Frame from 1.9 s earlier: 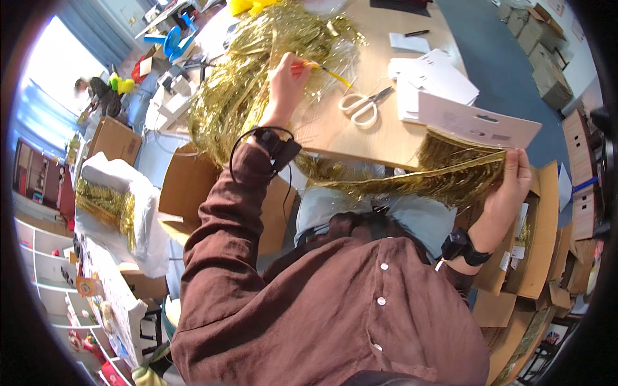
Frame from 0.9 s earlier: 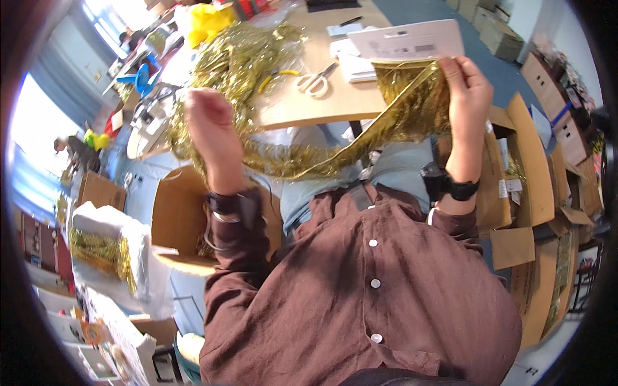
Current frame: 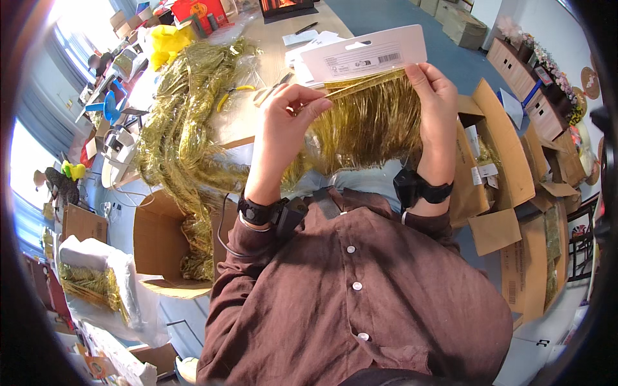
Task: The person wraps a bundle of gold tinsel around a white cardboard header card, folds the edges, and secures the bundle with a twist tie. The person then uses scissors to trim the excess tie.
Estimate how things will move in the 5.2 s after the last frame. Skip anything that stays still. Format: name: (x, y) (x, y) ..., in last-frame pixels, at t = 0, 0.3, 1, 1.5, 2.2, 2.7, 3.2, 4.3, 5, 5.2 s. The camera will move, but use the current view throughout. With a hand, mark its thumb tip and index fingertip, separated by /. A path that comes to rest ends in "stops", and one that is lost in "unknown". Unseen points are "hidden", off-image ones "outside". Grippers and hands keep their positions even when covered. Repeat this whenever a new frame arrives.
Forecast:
white cardboard header card: (365, 55) (363, 62) (352, 71) (311, 76) (346, 67) (344, 74) (319, 82) (351, 75) (304, 87) (325, 78)
gold tinsel fringe garland: (367, 121) (364, 127) (361, 134) (337, 145) (350, 133) (349, 140) (338, 148) (354, 138) (341, 143) (343, 138)
left hand: (328, 103)/(321, 101) (319, 105)/(311, 106) (323, 111)/(317, 111) (329, 112)/(328, 102) (302, 114)/(296, 110) (313, 117)/(310, 117) (331, 116)/(332, 109) (310, 116)/(310, 110) (336, 118)/(338, 106) (323, 118)/(321, 108)
right hand: (409, 62)/(400, 66) (411, 67)/(401, 69) (398, 68)/(388, 72) (338, 110)/(340, 90) (405, 76)/(394, 73) (396, 75)/(381, 79) (342, 111)/(337, 98) (400, 78)/(387, 81) (339, 107)/(335, 99) (368, 89)/(359, 93)

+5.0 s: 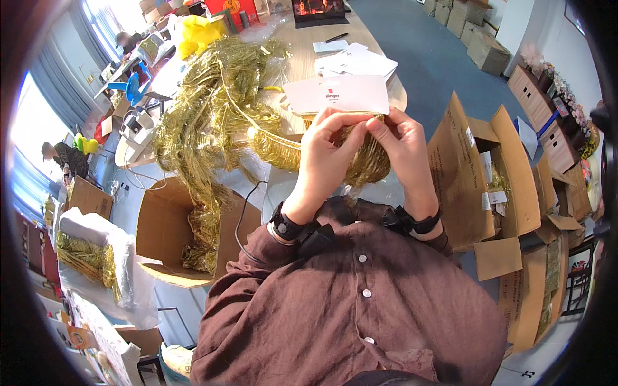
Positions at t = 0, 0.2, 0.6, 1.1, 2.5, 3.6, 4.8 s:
white cardboard header card: (336, 96) (356, 90) (396, 90) (391, 96) (344, 101) (434, 83) (395, 86)
gold tinsel fringe garland: (365, 154) (366, 149) (388, 155) (387, 158) (367, 159) (407, 155) (393, 147)
left hand: (363, 130)/(366, 118) (350, 128)/(350, 118) (334, 123)/(329, 118) (344, 136)/(337, 132) (366, 132)/(366, 124) (201, 149)/(197, 153) (367, 136)/(361, 131)
right hand: (368, 119)/(363, 111) (395, 106)/(387, 108) (446, 105)/(432, 102) (442, 106)/(427, 107) (371, 120)/(365, 115) (472, 105)/(459, 101) (423, 103)/(415, 106)

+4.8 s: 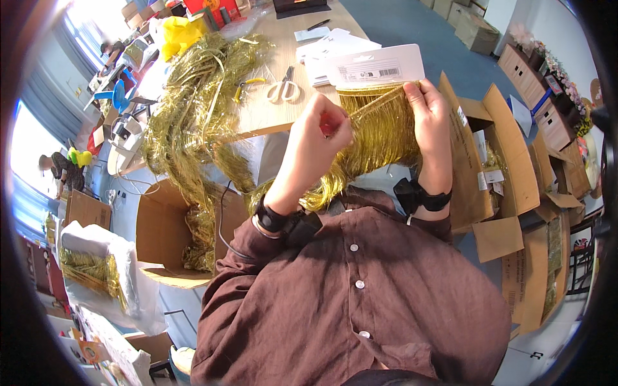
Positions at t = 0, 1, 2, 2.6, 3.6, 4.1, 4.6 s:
white cardboard header card: (377, 67) (351, 77) (357, 83) (347, 92) (344, 88) (356, 88) (366, 89)
gold tinsel fringe garland: (379, 130) (356, 140) (363, 147) (344, 155) (348, 154) (349, 154) (365, 158)
left hand: (350, 121)/(344, 116) (319, 109)/(313, 114) (325, 123)/(325, 120) (337, 118)/(327, 122) (342, 125)/(339, 122) (326, 124)/(326, 118) (318, 123)/(314, 122)
right hand: (407, 83)/(400, 87) (391, 91)/(405, 78) (401, 97)/(399, 92) (350, 121)/(347, 106) (362, 120)/(362, 105) (388, 118)/(387, 94) (416, 116)/(419, 95)

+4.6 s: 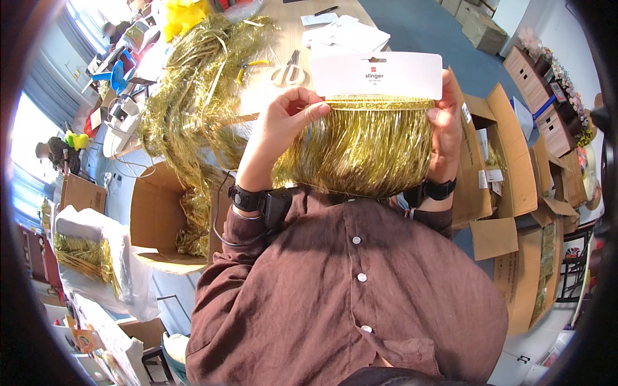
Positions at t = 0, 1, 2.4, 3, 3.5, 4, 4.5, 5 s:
white cardboard header card: (377, 76) (359, 76) (349, 71) (346, 75) (371, 73) (371, 73) (353, 70) (343, 76)
gold tinsel fringe garland: (372, 147) (354, 142) (344, 128) (338, 148) (359, 143) (366, 144) (351, 134) (338, 139)
left hand: (324, 108)/(319, 107) (315, 100)/(307, 103) (324, 94)/(316, 97) (342, 106)/(337, 100) (317, 110)/(319, 103) (316, 104)/(314, 104) (319, 97)/(314, 99) (337, 105)/(334, 99)
right hand: (426, 108)/(432, 87) (399, 97)/(397, 90) (400, 90)/(401, 78) (355, 110)/(358, 91) (408, 108)/(410, 82) (422, 103)/(405, 62) (406, 75)/(411, 69) (354, 108)/(356, 93)

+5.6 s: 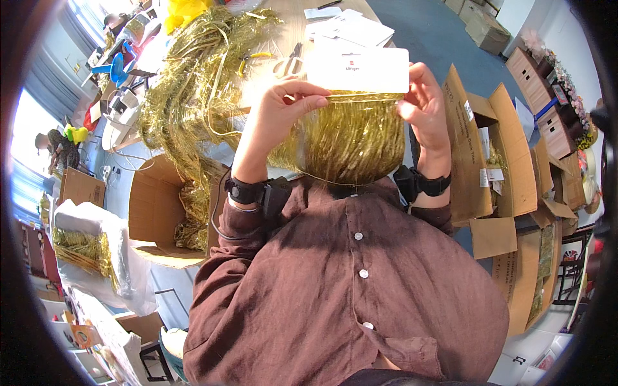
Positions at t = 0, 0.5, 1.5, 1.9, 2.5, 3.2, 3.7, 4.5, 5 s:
white cardboard header card: (358, 70) (367, 67) (355, 70) (356, 68) (350, 80) (372, 66) (350, 72) (360, 70) (349, 70)
gold tinsel fringe garland: (352, 138) (365, 137) (353, 133) (346, 138) (344, 146) (369, 140) (346, 132) (346, 137) (351, 139)
left hand: (325, 102)/(326, 94) (319, 97)/(313, 97) (329, 92)/(324, 94) (337, 101)/(334, 96) (351, 108)/(348, 103) (317, 95)/(315, 93) (327, 93)/(321, 96) (337, 93)/(331, 95) (356, 102)/(350, 98)
right hand: (398, 102)/(403, 83) (419, 95)/(420, 80) (375, 92)/(378, 88) (357, 97)/(356, 86) (361, 113)/(365, 91) (420, 98)/(408, 62) (375, 91)/(376, 78) (356, 96)/(355, 87) (370, 105)/(372, 85)

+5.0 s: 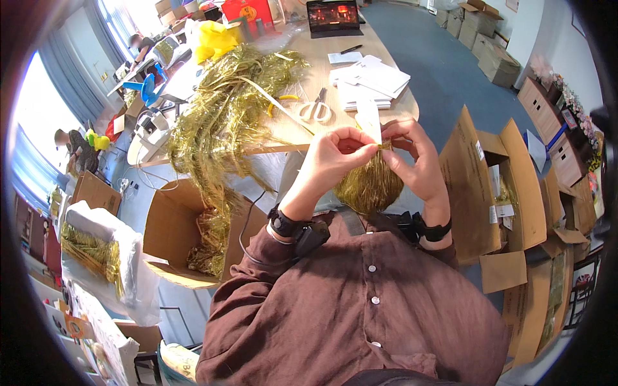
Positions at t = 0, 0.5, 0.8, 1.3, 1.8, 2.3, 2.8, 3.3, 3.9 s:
white cardboard header card: (369, 120) (368, 120) (363, 122) (375, 110) (395, 104) (379, 102) (381, 111) (373, 118) (390, 109)
gold tinsel fringe garland: (369, 181) (370, 184) (368, 189) (374, 177) (394, 173) (382, 165) (370, 178) (368, 180) (387, 177)
left hand: (374, 149)/(369, 145) (379, 149)/(374, 142) (378, 154)/(374, 149) (353, 140)/(352, 134) (343, 130)/(340, 129) (340, 120)/(340, 124) (356, 132)/(353, 132) (365, 137)/(365, 133) (339, 133)/(336, 133)
right hand: (386, 151)/(388, 134) (391, 153)/(392, 134) (389, 159)/(390, 140) (413, 139)/(413, 123) (454, 132)/(442, 113) (424, 122)/(412, 115) (370, 140)/(370, 127) (383, 148)/(386, 131) (431, 140)/(430, 124)

